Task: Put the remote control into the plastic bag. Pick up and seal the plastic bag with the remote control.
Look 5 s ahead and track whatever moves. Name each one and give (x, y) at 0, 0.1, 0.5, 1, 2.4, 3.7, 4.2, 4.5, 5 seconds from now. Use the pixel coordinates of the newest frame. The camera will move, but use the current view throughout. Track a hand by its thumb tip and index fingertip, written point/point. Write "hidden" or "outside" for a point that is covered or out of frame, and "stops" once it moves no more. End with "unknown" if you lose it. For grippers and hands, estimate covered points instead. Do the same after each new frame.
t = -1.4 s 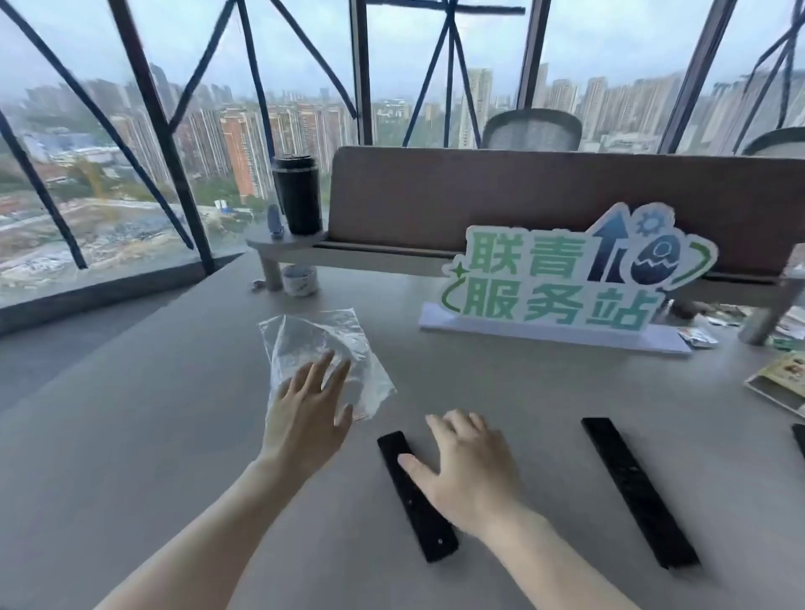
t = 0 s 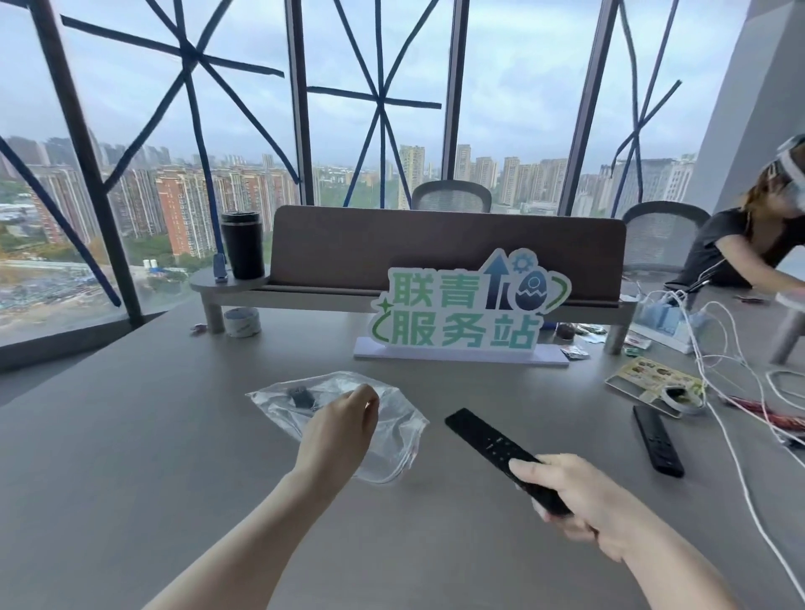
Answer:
clear plastic zip bag: (346, 421) (350, 420) (361, 427) (382, 423) (374, 398) (489, 434) (488, 436) (488, 434) (421, 403)
short black remote control: (304, 401) (309, 404) hidden hidden hidden (430, 476) (427, 488) (426, 478) (361, 448)
long black remote control: (507, 460) (466, 470) (325, 414) hidden hidden (493, 503) (487, 500) (494, 502) (418, 479)
rounded black remote control: (658, 439) (658, 439) (658, 439) (642, 437) hidden (449, 461) (448, 473) (448, 465) (385, 439)
left hand: (372, 401)/(369, 410) (379, 400)/(377, 410) (395, 405)/(393, 418) (430, 410)/(429, 418) (317, 372)/(324, 360) (438, 306)/(441, 308) (450, 310)/(448, 313) (439, 304)/(442, 311) (353, 280)/(359, 287)
right hand: (511, 467)/(528, 489) (474, 482)/(495, 501) (513, 457)/(497, 455) (652, 452)/(670, 458) (457, 366)/(437, 359) (456, 306)/(461, 311) (456, 314)/(462, 321) (449, 302)/(457, 315) (507, 306)/(511, 324)

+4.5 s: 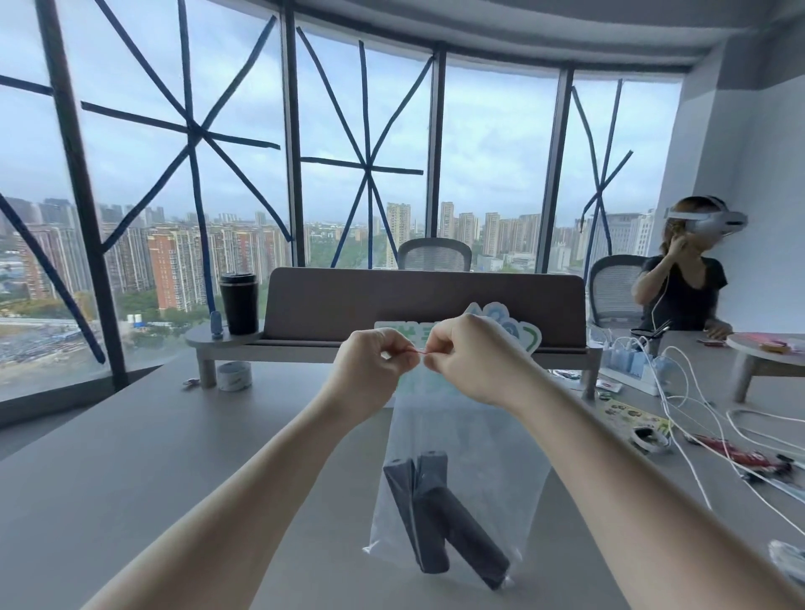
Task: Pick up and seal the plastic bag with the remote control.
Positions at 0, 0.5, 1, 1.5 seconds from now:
clear plastic zip bag: (458, 468) (401, 443) (357, 443) (268, 355)
short black remote control: (405, 511) (348, 486) (306, 491) (250, 380)
long black remote control: (468, 533) (400, 517) (366, 519) (284, 388)
rounded black remote control: (431, 508) (370, 487) (331, 490) (262, 375)
left hand: (414, 355)/(416, 361) (342, 336)/(347, 341) (286, 338)/(291, 344) (203, 318)/(206, 318)
right hand: (422, 353)/(429, 364) (470, 355)/(475, 371) (438, 348)/(452, 363) (323, 318)/(325, 331)

